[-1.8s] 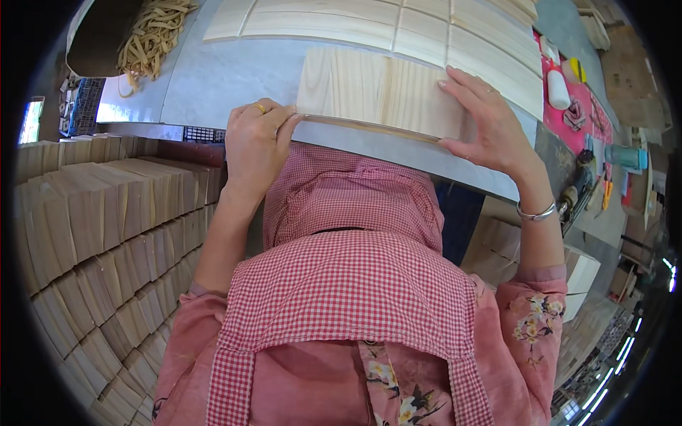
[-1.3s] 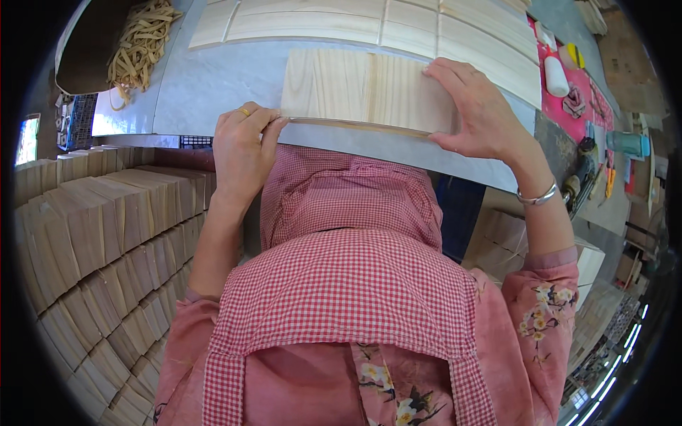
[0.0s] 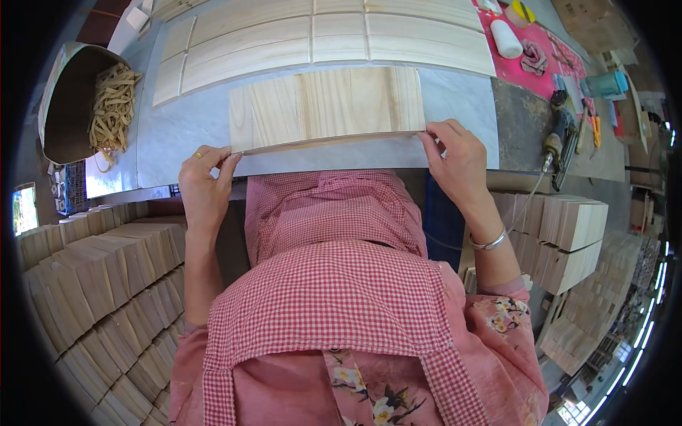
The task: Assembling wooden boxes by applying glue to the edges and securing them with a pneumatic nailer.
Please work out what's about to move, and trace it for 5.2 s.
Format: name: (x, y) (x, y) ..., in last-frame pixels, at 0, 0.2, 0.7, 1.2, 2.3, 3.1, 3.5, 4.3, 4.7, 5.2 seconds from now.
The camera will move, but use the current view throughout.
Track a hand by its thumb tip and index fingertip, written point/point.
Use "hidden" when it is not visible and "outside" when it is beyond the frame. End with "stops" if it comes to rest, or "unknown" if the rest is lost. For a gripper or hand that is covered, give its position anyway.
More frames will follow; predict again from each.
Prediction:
rectangular wooden box: (326, 106) (324, 106) (330, 105) (339, 98) (337, 99) (330, 107) (331, 109) (310, 112) (309, 115) (350, 109)
yellow pneumatic nail gun: (561, 130) (561, 130) (561, 130) (561, 130) (560, 123) (558, 114) (494, 147) (502, 148) (498, 159) (481, 160)
left hand: (234, 158)/(231, 152) (234, 159)/(231, 152) (243, 163)/(238, 160) (336, 136)/(318, 109) (389, 124)/(381, 98) (397, 118)/(388, 89) (401, 115)/(394, 84) (348, 142)/(343, 86) (251, 182)/(242, 131) (312, 142)/(306, 83)
right hand: (427, 138)/(427, 132) (427, 137)/(427, 135) (436, 127)/(435, 127) (438, 129)/(438, 128) (555, 124)/(561, 127) (547, 137)/(551, 133) (488, 175)/(494, 177) (489, 182)/(495, 183) (487, 186)/(496, 178) (474, 184)/(486, 169)

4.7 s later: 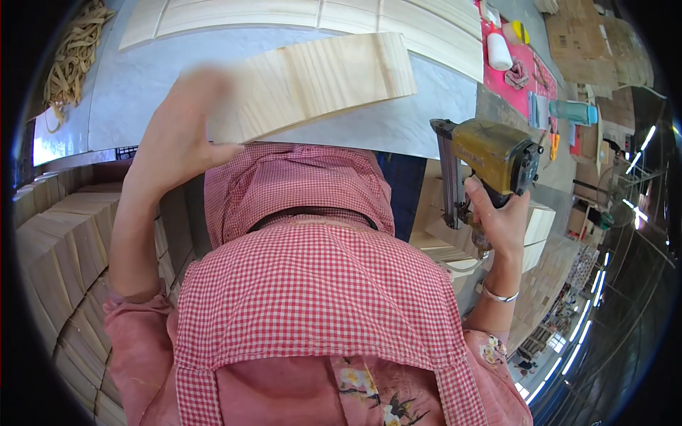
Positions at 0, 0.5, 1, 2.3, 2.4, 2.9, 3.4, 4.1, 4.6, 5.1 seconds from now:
rectangular wooden box: (309, 83) (352, 86) (354, 87) (361, 80) (363, 80) (243, 122) (235, 85) (254, 71) (264, 78) (270, 81)
yellow pneumatic nail gun: (488, 165) (475, 163) (471, 153) (392, 151) (395, 151) (381, 157) (446, 136) (427, 150) (415, 146) (419, 145)
left hand: (229, 149)/(229, 89) (302, 112)/(314, 49) (304, 116)/(315, 48) (299, 125)/(306, 55) (300, 125)/(307, 55) (230, 213)/(175, 157) (253, 146)/(238, 121) (186, 67)/(167, 66) (177, 62)/(168, 61) (170, 62)/(161, 60)
right hand: (470, 184)/(477, 178) (461, 181)/(471, 169) (459, 173)/(467, 161) (383, 185)/(402, 160) (383, 186)/(402, 162) (384, 181)/(400, 151) (437, 164)/(468, 143) (430, 182)/(466, 154) (419, 178)/(446, 155) (419, 171)/(440, 145)

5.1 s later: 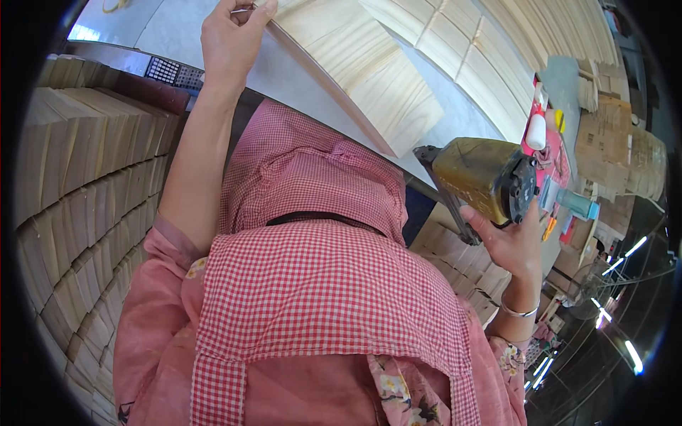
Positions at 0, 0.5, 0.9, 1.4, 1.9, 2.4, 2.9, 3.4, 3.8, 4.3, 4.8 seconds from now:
rectangular wooden box: (357, 72) (356, 73) (354, 71) (360, 62) (383, 88) (379, 86) (411, 98) (417, 100) (408, 99) (411, 92) (415, 91)
yellow pneumatic nail gun: (480, 186) (490, 171) (489, 170) (499, 194) (509, 189) (505, 185) (500, 188) (493, 188) (496, 186) (460, 179) (454, 177)
left hand: (273, 3)/outside (273, 3)/outside (274, 1)/outside (369, 75)/(395, 51) (413, 107)/(430, 85) (405, 119)/(425, 80) (374, 108)/(389, 78) (381, 106)/(392, 83) (373, 115)/(401, 63) (339, 133)/(371, 56) (342, 124)/(372, 59)
right hand: (464, 207)/(485, 193) (473, 194)/(495, 167) (470, 191)/(491, 172) (485, 212)/(499, 200) (498, 203)/(502, 204) (491, 199)/(494, 204) (484, 203)/(493, 195) (475, 199)/(480, 199) (471, 202)/(480, 202) (422, 208)/(460, 180) (408, 206)/(441, 180)

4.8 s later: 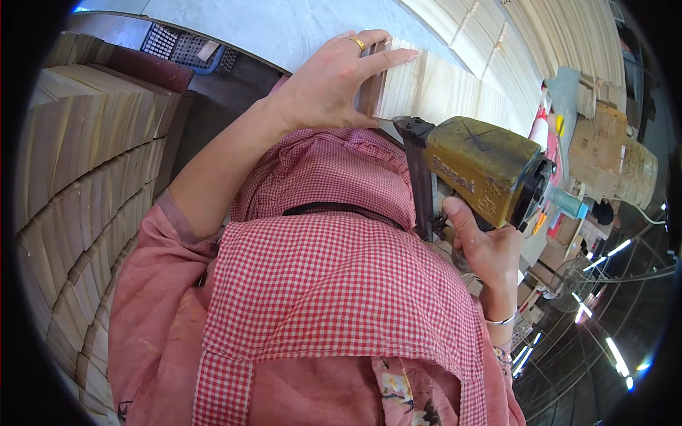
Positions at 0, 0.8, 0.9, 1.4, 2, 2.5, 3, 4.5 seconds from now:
rectangular wooden box: (448, 94) (431, 81) (429, 80) (429, 83) (443, 105) (430, 97) (462, 118) (404, 97)
yellow pneumatic nail gun: (476, 179) (475, 140) (476, 137) (502, 145) (531, 200) (519, 186) (519, 199) (519, 199)
left hand: (370, 116)/(414, 57) (372, 120)/(388, 29) (374, 121)/(389, 30) (363, 118)/(376, 77) (346, 120)/(354, 117) (325, 112)/(334, 108) (328, 69)/(339, 51) (445, 164)/(477, 140)
right hand: (442, 207)/(469, 183) (448, 171)/(477, 146) (449, 169)/(482, 143) (480, 168)/(495, 154) (520, 197)/(525, 201) (511, 185)/(519, 191) (508, 168)/(525, 150) (474, 126)/(460, 125)

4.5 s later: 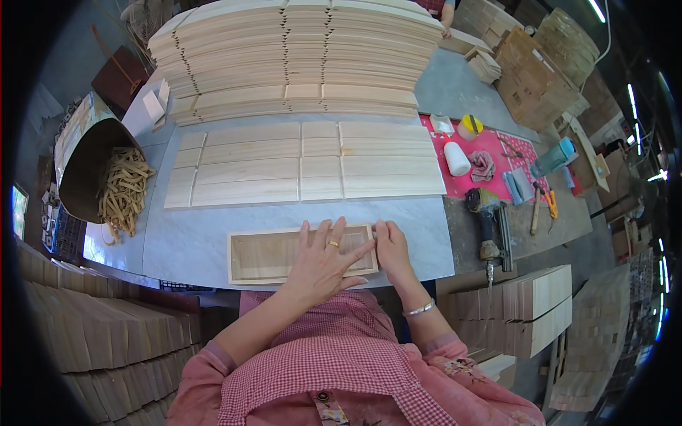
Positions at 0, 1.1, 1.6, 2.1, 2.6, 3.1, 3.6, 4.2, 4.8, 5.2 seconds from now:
rectangular wooden box: (302, 255) (312, 243) (299, 254) (295, 257) (288, 244) (294, 251) (297, 251) (302, 246) (301, 254) (301, 254)
left hand: (364, 275)/(371, 238) (337, 259)/(330, 230) (231, 281)/(233, 277) (224, 284)/(226, 281) (216, 264)/(220, 268) (225, 281)/(230, 288) (226, 279)/(224, 280) (236, 283)/(237, 280) (204, 288)/(209, 289) (194, 287)/(200, 297)
right hand: (377, 224)/(373, 230) (392, 232)/(391, 241) (346, 249)/(350, 236) (337, 253)/(339, 248) (332, 238)/(335, 238) (333, 258)/(335, 259) (338, 248)/(339, 249) (352, 245)/(355, 244) (402, 252)/(405, 266) (397, 239)/(400, 251)

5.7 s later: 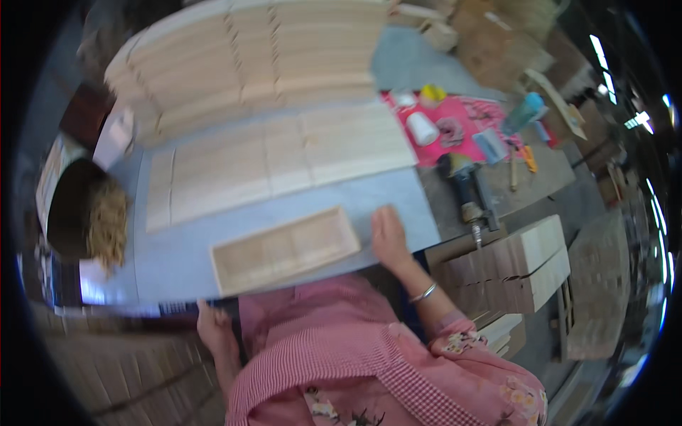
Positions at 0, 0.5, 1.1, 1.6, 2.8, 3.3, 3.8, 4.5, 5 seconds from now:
rectangular wooden box: (285, 251) (286, 253) (287, 249) (179, 214) hidden hidden hidden hidden hidden
long grooved wooden strip: (271, 187) (271, 187) (271, 187) (271, 187) (271, 187) (271, 187) (271, 187) (272, 189) (301, 206)
left hand: (203, 303)/(211, 311) (224, 297)/(223, 291) (231, 293)/(232, 291) (241, 270)/(189, 258) unknown
right hand: (373, 218)/(376, 222) (351, 200)/(349, 200) (345, 207)/(342, 200) (260, 212)/(253, 205) (245, 307)/(236, 304) (251, 309)/(242, 304) (251, 301)/(256, 297) (359, 179)/(362, 162) (370, 196)/(368, 187)

